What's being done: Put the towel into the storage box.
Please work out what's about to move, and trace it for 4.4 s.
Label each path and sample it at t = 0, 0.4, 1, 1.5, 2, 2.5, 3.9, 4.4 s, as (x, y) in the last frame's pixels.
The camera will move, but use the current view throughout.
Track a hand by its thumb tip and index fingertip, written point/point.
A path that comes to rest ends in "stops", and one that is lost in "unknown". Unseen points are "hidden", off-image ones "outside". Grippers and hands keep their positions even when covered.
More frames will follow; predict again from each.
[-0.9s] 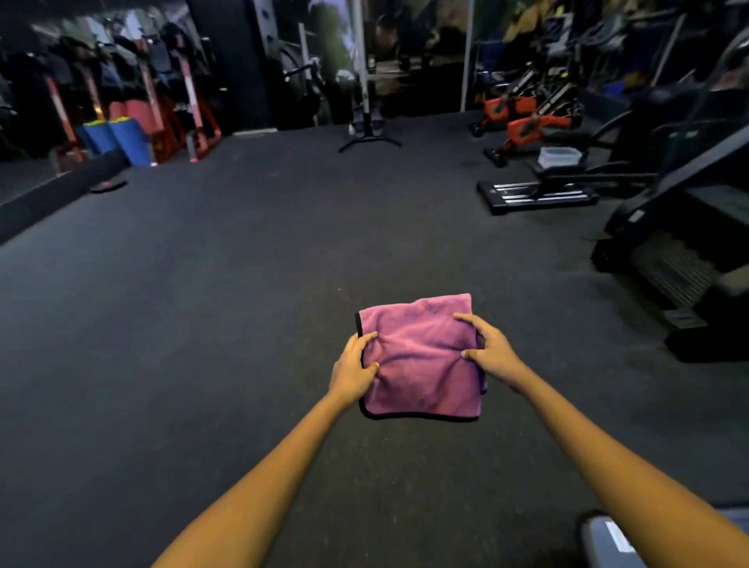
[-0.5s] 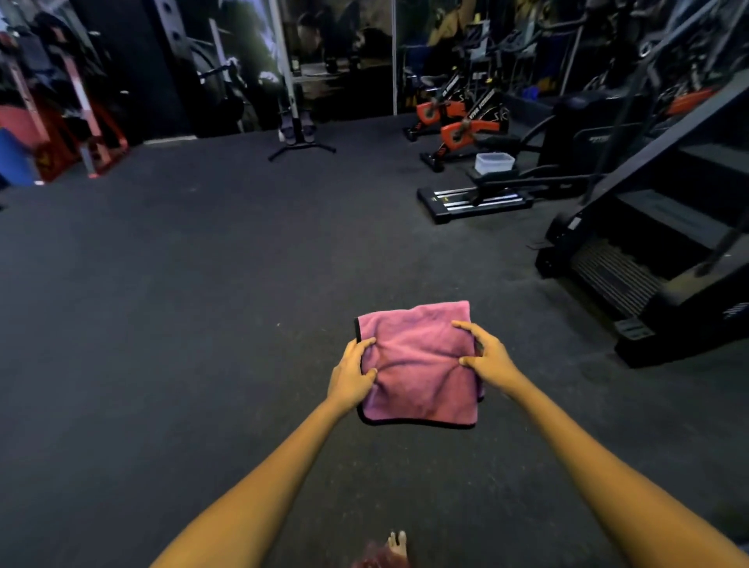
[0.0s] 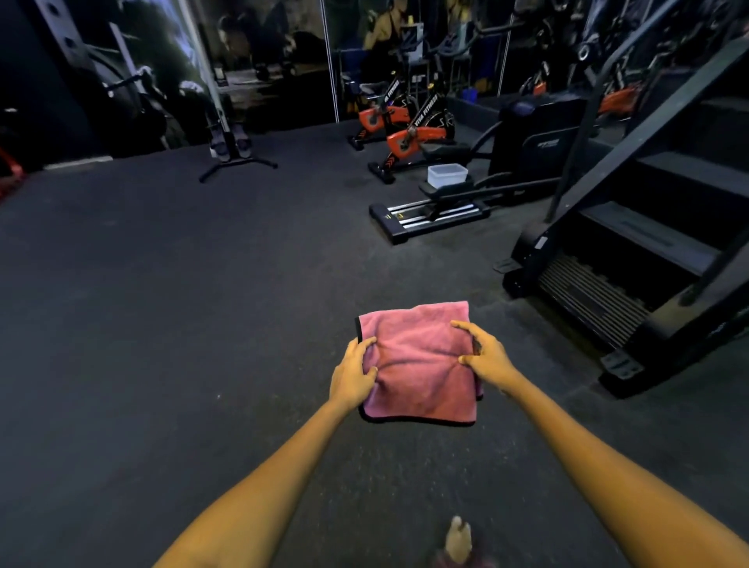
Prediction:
pink towel with black trim: (419, 363) (438, 260) (426, 186) (436, 161) (441, 144) (440, 130) (449, 161) (447, 173)
left hand: (374, 368)/(374, 337) (405, 264)/(404, 244) (404, 188)/(402, 176) (418, 163)/(417, 154) (426, 146)/(425, 139) (427, 130)/(427, 125) (440, 162)/(439, 160) (440, 174)/(438, 172)
right hand: (464, 363)/(451, 325) (471, 260)/(461, 233) (450, 184)/(444, 169) (456, 159)/(451, 149) (459, 142)/(453, 134) (456, 129)/(453, 123) (459, 160)/(461, 159) (456, 169)/(455, 171)

